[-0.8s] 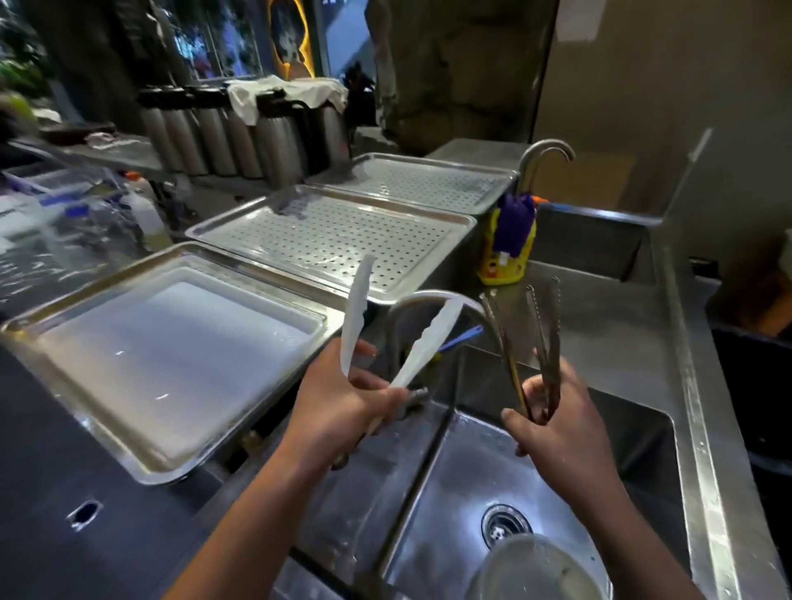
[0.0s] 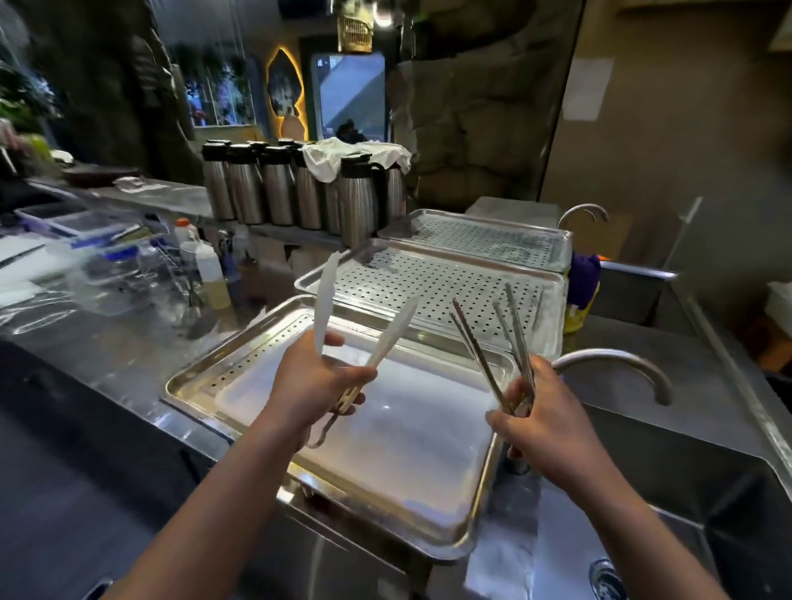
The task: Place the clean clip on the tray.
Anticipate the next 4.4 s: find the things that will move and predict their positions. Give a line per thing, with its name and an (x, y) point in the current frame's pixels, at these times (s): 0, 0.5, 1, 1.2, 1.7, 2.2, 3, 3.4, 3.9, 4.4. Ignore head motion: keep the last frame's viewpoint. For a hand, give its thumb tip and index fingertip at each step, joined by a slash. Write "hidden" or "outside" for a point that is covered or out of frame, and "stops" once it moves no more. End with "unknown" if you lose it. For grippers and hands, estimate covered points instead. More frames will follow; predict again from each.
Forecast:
white plastic tongs: (346, 353) (328, 374) (312, 389) (310, 386) (306, 382) (293, 377) (299, 379) stops
metal tongs: (501, 361) (420, 380) (404, 400) (395, 407) (378, 398) (378, 398) (385, 387) (340, 390) (343, 396) (348, 400)
metal tongs: (511, 359) (408, 361) (347, 366) (334, 370) (281, 346) stops
left hand: (376, 373)/(344, 344) (331, 370)/(324, 351) (311, 370)/(316, 332) (312, 376)/(317, 350) (290, 394)/(307, 370) (282, 396)/(301, 368) (288, 394)/(301, 368) (288, 393)/(297, 374) stops
right hand: (486, 416)/(508, 388) (423, 408)/(437, 366) (389, 418)/(421, 413) (367, 411)/(426, 414) (317, 371)/(343, 372) (314, 373)/(340, 360) (386, 388)/(418, 380) (339, 393)/(369, 384) (348, 402)/(364, 416) (351, 403)/(373, 420)

